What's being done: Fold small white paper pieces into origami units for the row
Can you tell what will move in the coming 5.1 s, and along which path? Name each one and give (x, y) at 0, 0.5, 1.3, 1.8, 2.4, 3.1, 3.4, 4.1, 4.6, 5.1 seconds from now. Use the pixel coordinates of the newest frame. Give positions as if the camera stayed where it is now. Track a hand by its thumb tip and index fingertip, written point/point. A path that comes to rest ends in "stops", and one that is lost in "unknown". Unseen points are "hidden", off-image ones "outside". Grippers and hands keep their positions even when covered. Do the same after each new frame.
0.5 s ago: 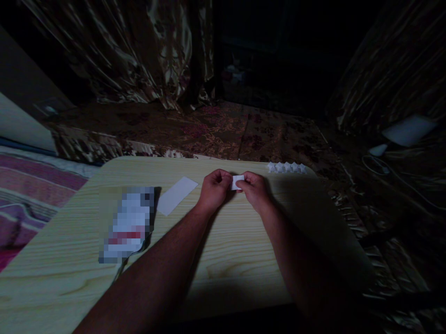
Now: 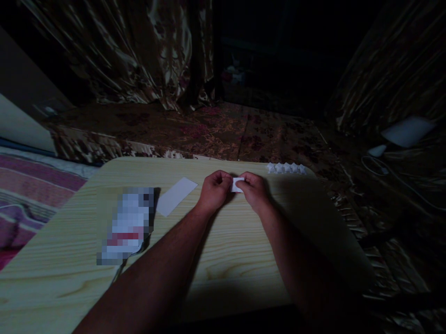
small folded white paper: (238, 184) (238, 187) (232, 179) (232, 184) (231, 174) (231, 174) (230, 176) stops
right hand: (237, 183)/(237, 182) (238, 182)/(239, 184) (238, 181)/(241, 180) (239, 179)/(239, 181) (240, 177)/(243, 174) (239, 179)/(240, 179) (239, 181)/(240, 180) (238, 182)/(234, 182) (237, 183)/(232, 186) (235, 184)/(232, 188)

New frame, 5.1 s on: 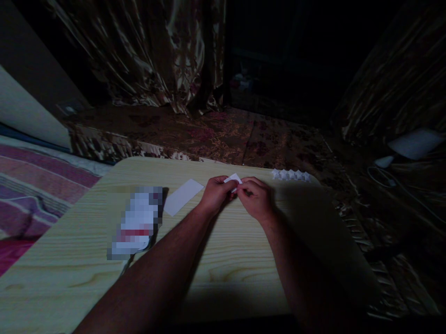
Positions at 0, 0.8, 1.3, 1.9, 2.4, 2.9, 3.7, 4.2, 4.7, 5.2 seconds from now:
small folded white paper: (233, 180) (234, 181) (234, 180) (235, 180) (235, 179) (237, 181) (241, 180) stops
left hand: (238, 183)/(235, 189) (237, 181)/(234, 189) (236, 182)/(234, 188) (240, 186)/(238, 187) (239, 186)/(237, 187) (241, 188)/(239, 187) (244, 188)/(238, 177) (247, 189)/(240, 180) (247, 189)/(241, 182) (243, 190)/(240, 182)

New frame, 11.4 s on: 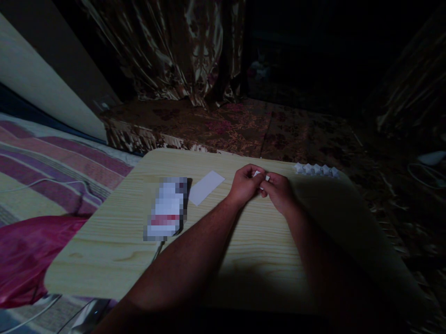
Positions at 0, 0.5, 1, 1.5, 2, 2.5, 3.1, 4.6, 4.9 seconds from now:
small folded white paper: (262, 176) (260, 174) (263, 176) (261, 183) (261, 184) (265, 185) (266, 181) (265, 181) (262, 178)
left hand: (268, 175)/(264, 174) (262, 173)/(256, 170) (264, 176)/(260, 175) (264, 178)/(259, 181) (265, 179)/(261, 182) (267, 180)/(263, 183) (272, 183)/(265, 184) (268, 183)/(264, 184) (266, 179)/(261, 180)
right hand: (260, 182)/(260, 183) (264, 179)/(266, 176) (267, 178)/(270, 172) (267, 182)/(266, 178) (269, 180)/(268, 180) (269, 177)/(270, 179) (272, 175)/(271, 177) (271, 175)/(270, 177) (268, 178)/(268, 176)

